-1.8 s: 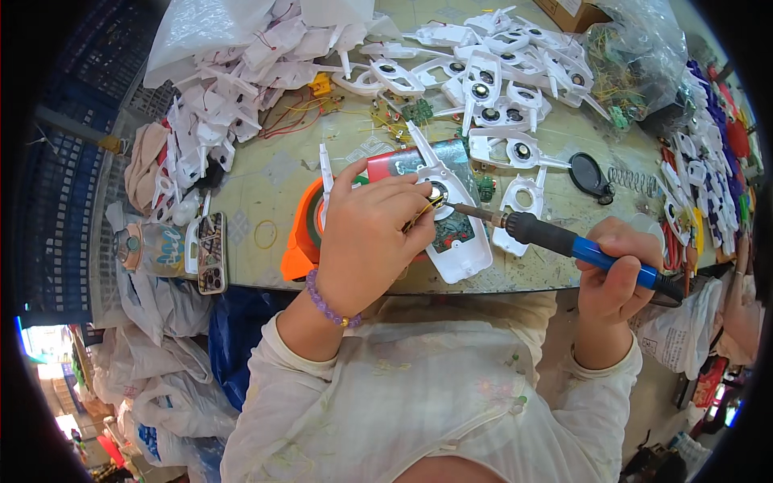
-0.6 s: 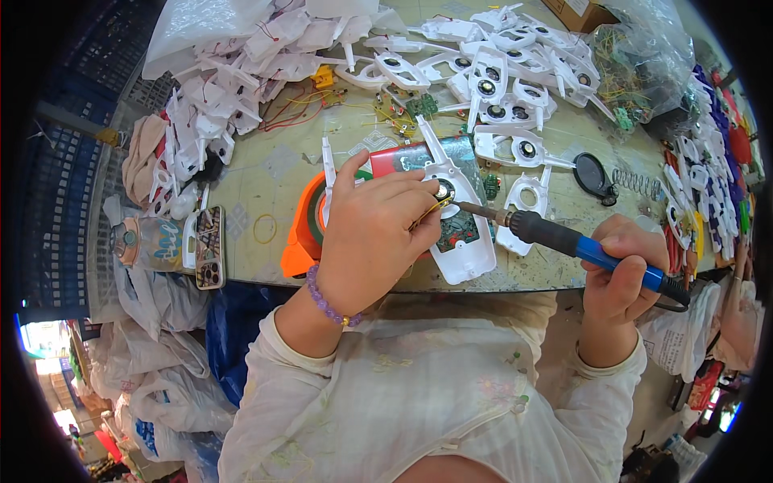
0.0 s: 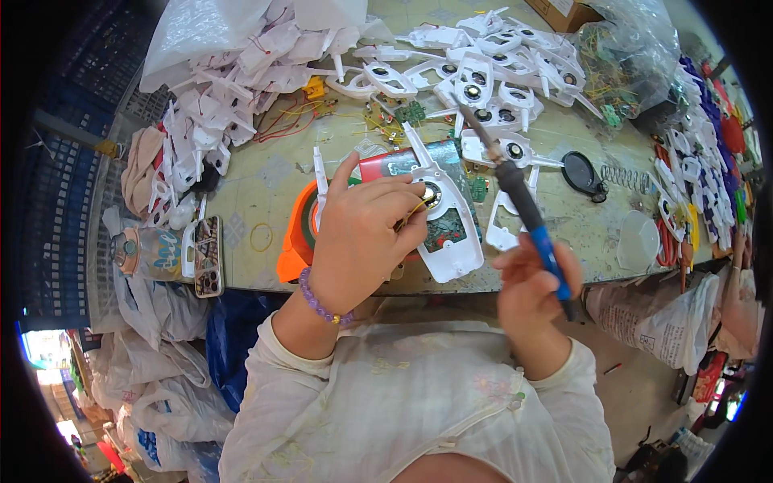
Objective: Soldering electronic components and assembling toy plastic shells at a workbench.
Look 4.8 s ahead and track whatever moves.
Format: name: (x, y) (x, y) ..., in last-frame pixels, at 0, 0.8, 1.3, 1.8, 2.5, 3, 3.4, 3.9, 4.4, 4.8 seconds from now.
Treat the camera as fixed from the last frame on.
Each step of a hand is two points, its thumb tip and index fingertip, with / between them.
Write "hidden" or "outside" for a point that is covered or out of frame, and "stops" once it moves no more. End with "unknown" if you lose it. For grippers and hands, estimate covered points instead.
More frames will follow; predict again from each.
blue and black soldering iron: (525, 208) (521, 207) (547, 254) (539, 272) (544, 237) (558, 256) (686, 248) (673, 194) (647, 190) (647, 190)
white toy front shell with speaker: (443, 220) (436, 219) (442, 219) (441, 221) (441, 219) (440, 220) (446, 220) (455, 225) (448, 226) (426, 228)
white toy back shell with wires: (325, 208) (325, 208) (325, 208) (325, 208) (325, 208) (325, 208) (325, 208) (325, 208) (325, 208) (343, 227)
left hand: (421, 215)/(417, 209) (416, 224)/(410, 210) (421, 214)/(414, 212) (420, 215)/(415, 212) (422, 216)/(417, 215) (421, 216)/(416, 215) (418, 215)/(412, 213) (427, 206)/(423, 202) (421, 220)/(414, 205) (385, 283)/(397, 268)
right hand: (544, 291)/(551, 240) (527, 283)/(546, 237) (583, 317)/(584, 279) (578, 320)/(573, 288) (583, 256)/(581, 244) (593, 289)/(593, 268) (705, 305)/(698, 278) (708, 192)/(694, 194) (475, 278)/(478, 239) (439, 272)/(449, 233)

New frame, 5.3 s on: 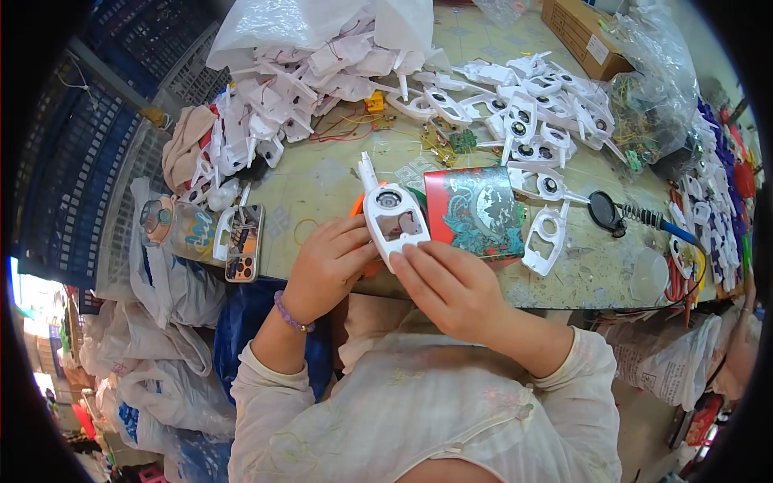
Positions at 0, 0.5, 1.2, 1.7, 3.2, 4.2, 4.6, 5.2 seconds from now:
white toy front shell with speaker: (395, 220) (397, 226) (258, 355) (266, 349) hidden hidden hidden hidden
white toy back shell with wires: (380, 226) (384, 226) (258, 359) (265, 353) hidden hidden hidden hidden
white toy back shell with wires: hidden hidden hidden hidden (380, 232) (403, 220) (404, 225) hidden
left hand: (366, 261)/(379, 245) (389, 179)/(391, 184) (262, 341)/(256, 338) (300, 302)/(306, 297) (362, 220)/(374, 167) (397, 216)/(378, 164) (396, 233)/(408, 200) unknown
right hand: (422, 283)/(406, 254) (420, 292)/(406, 274) (435, 354)/(423, 350) (457, 342)/(449, 334) (427, 296)/(427, 269) (515, 143)/(503, 136) (465, 135)/(457, 122) (472, 149)/(468, 140)

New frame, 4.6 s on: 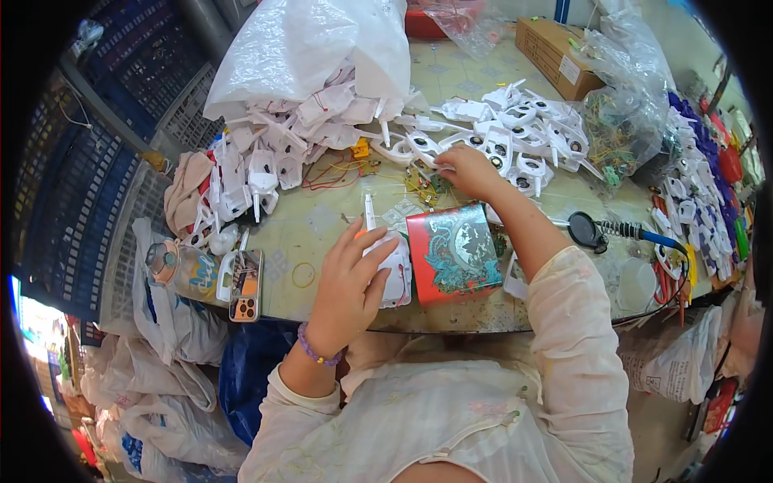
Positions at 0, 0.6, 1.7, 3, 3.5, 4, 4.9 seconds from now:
green circuit board with yellow wires: (441, 182) (443, 179) (431, 221) (446, 260) (439, 253) (435, 251) (447, 245)
right hand: (446, 173)/(437, 160) (453, 185)/(449, 177) (470, 229)/(488, 187) (461, 260)/(457, 244) (414, 301)/(410, 291) (434, 273)/(437, 265) (452, 274)/(453, 264)

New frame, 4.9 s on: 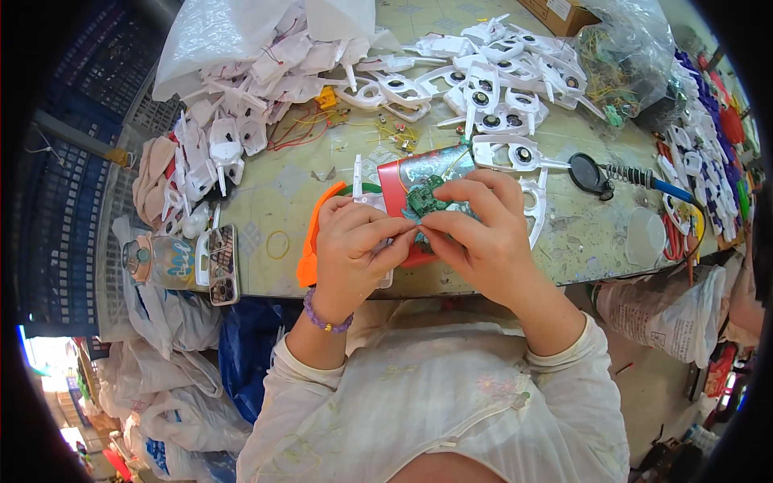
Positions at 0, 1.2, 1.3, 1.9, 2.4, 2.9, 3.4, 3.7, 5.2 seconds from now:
blue and black soldering iron: (649, 180) (649, 180) (649, 180) (650, 180) (596, 274) (523, 285) (516, 283) (515, 282) hidden
white toy back shell with wires: (371, 229) (373, 227) (369, 228) (370, 218) (362, 214) stops
right hand: (437, 231)/(437, 219) (442, 215)/(441, 196) (445, 208)/(440, 188) (667, 179)/(664, 179) (639, 316)/(627, 297) (537, 328)/(546, 306) (531, 322)/(543, 303) (531, 320)/(541, 302) unknown

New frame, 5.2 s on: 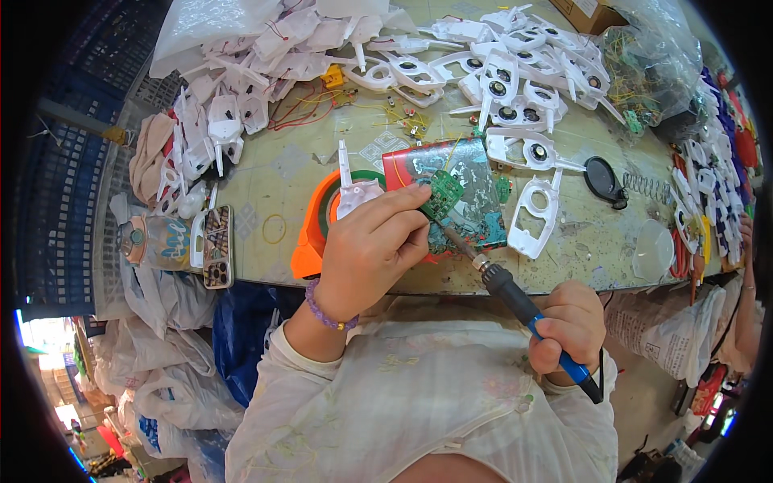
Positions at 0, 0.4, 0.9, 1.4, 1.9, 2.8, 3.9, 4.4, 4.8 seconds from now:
blue and black soldering iron: hidden (553, 281) (469, 150) (468, 149) (465, 151) (607, 228) (539, 284) (529, 289) (600, 276)
white toy back shell with wires: (361, 205) (361, 205) (361, 205) (366, 220) (372, 212) (368, 221) (370, 217) (369, 216) (375, 211)

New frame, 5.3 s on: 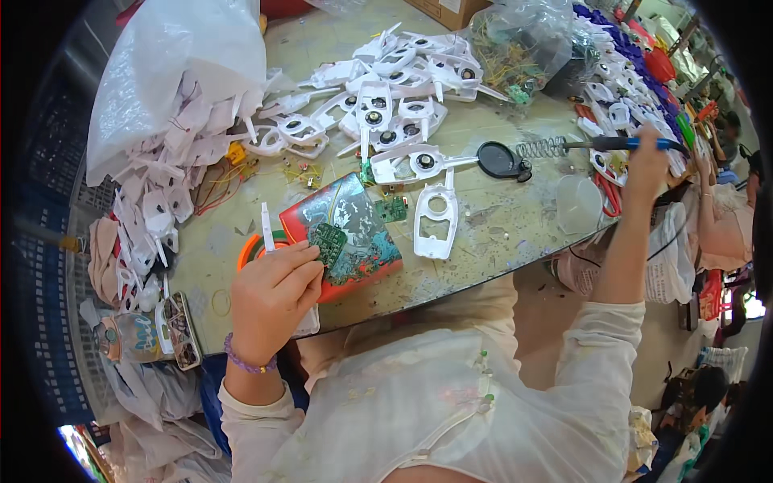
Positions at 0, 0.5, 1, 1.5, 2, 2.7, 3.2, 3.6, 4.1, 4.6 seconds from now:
blue and black soldering iron: (614, 144) (562, 149) stops
white toy back shell with wires: (285, 280) (285, 270) (281, 275) (280, 289) (290, 291) (296, 299) stops
green circuit board with yellow wires: (326, 243) (330, 238) (320, 254) (285, 272) (275, 261) (264, 245) (267, 241) (266, 243) hidden hidden
white toy front shell with speaker: (408, 163) (408, 163) (408, 163) (408, 163) (408, 163) (408, 163) (418, 172) (415, 164) (356, 250) (363, 249)
left hand: (315, 274)/(315, 266) (335, 260)/(317, 236) (326, 265)/(310, 232) (303, 286)/(272, 255) (299, 270)/(266, 239) (290, 278)/(291, 265) (289, 266)/(288, 257) (289, 269)/(287, 260) (323, 264)/(320, 256) (335, 252)/(331, 251)
right hand: (645, 124)/(634, 139) (546, 192)/(549, 186) (394, 220)/(386, 194) (331, 232)/(319, 222) (308, 269)/(290, 245) (333, 245)/(325, 231) (433, 199)/(424, 196) (445, 194)/(428, 181) (405, 286)/(392, 254) (598, 146)/(604, 140)

